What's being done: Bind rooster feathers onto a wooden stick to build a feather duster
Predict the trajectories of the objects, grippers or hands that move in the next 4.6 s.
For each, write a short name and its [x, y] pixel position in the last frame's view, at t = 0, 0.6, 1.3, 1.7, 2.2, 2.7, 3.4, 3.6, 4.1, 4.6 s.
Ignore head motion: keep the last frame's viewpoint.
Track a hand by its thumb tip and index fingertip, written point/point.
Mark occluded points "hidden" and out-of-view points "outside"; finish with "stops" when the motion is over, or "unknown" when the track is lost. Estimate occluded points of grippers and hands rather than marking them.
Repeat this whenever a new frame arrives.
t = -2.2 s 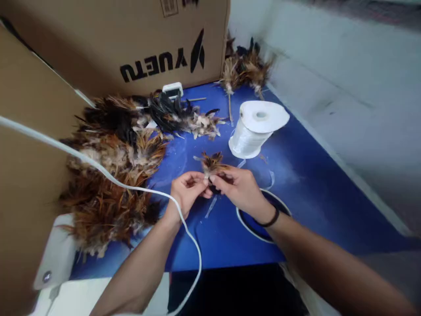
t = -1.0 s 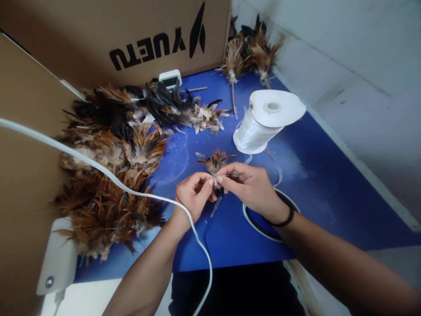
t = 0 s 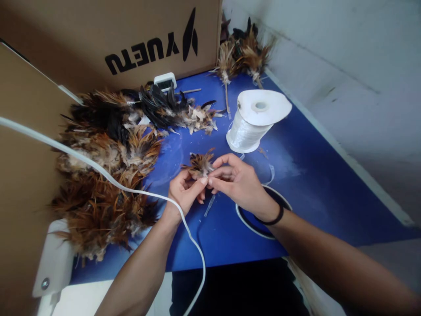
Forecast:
small brown feather tuft: [201, 166] [200, 168] [195, 168] [199, 167] [203, 169] [208, 167] [209, 167] [210, 166] [210, 166] [207, 164]
left hand: [206, 178]/[202, 179] [205, 177]/[200, 181] [204, 176]/[199, 178] [203, 175]/[196, 178] [205, 177]/[195, 179] [208, 184]/[203, 178] [207, 186]/[204, 182] [206, 187]/[205, 181] [205, 186]/[204, 183] [206, 182]/[203, 180]
right hand: [206, 181]/[215, 167] [205, 186]/[210, 173] [210, 177]/[207, 178] [209, 183]/[203, 185] [208, 186]/[208, 189] [209, 184]/[209, 186] [209, 185]/[208, 187] [211, 185]/[210, 186] [209, 185]/[207, 187] [209, 180]/[205, 179]

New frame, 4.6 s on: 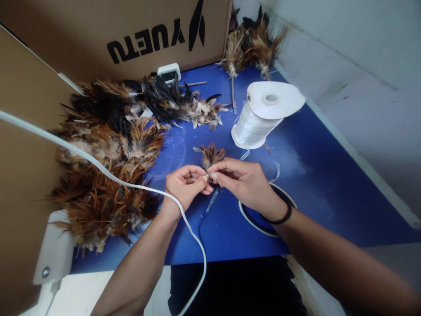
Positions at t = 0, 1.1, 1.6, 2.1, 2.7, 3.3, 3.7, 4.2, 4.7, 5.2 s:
right hand: [214, 175]/[209, 173] [216, 176]/[207, 179] [216, 175]/[207, 178] [215, 174]/[209, 173] [216, 178]/[213, 178] [218, 175]/[216, 172] [217, 177]/[215, 179] stops

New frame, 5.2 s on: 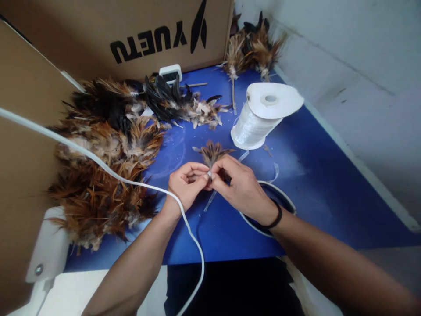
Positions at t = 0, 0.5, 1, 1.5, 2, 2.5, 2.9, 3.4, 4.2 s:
small brown feather tuft: [212, 154] [207, 159] [206, 162] [205, 161] [202, 160] [198, 160] [200, 161] [209, 173] [207, 172]
left hand: [212, 176]/[208, 170] [208, 171]/[204, 172] [207, 177]/[203, 171] [207, 177]/[203, 171] [205, 174]/[202, 169] [204, 172]/[193, 163] [205, 170]/[206, 164] [211, 174]/[209, 169] [201, 170]/[203, 168]
right hand: [215, 176]/[213, 177] [211, 179]/[210, 180] [213, 181]/[211, 182] [212, 179]/[209, 181] [212, 181]/[208, 174] [209, 178]/[202, 170] [210, 175]/[204, 175] [211, 175]/[208, 178] [207, 176]/[210, 180]

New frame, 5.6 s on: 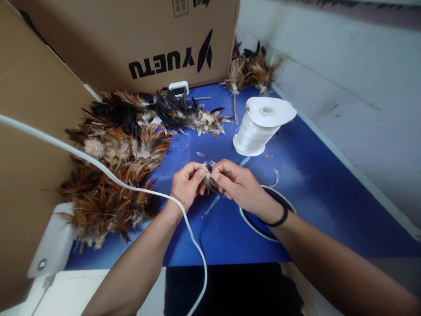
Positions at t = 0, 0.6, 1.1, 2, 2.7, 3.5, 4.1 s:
small brown feather tuft: [210, 180] [208, 187] [206, 177] hidden [190, 149] [194, 158] [193, 157]
right hand: [214, 175]/[217, 180] [219, 181]/[219, 185] [217, 171]/[217, 173] [222, 173]/[220, 171] [245, 175]/[234, 171] [259, 173]/[256, 163] [252, 188]/[237, 192]

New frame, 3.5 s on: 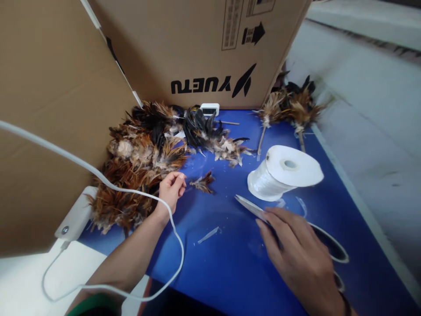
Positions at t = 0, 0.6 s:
left hand: [185, 175]/[185, 179] [192, 185]/[195, 184]
right hand: [262, 224]/[261, 214] [248, 239]/[233, 235]

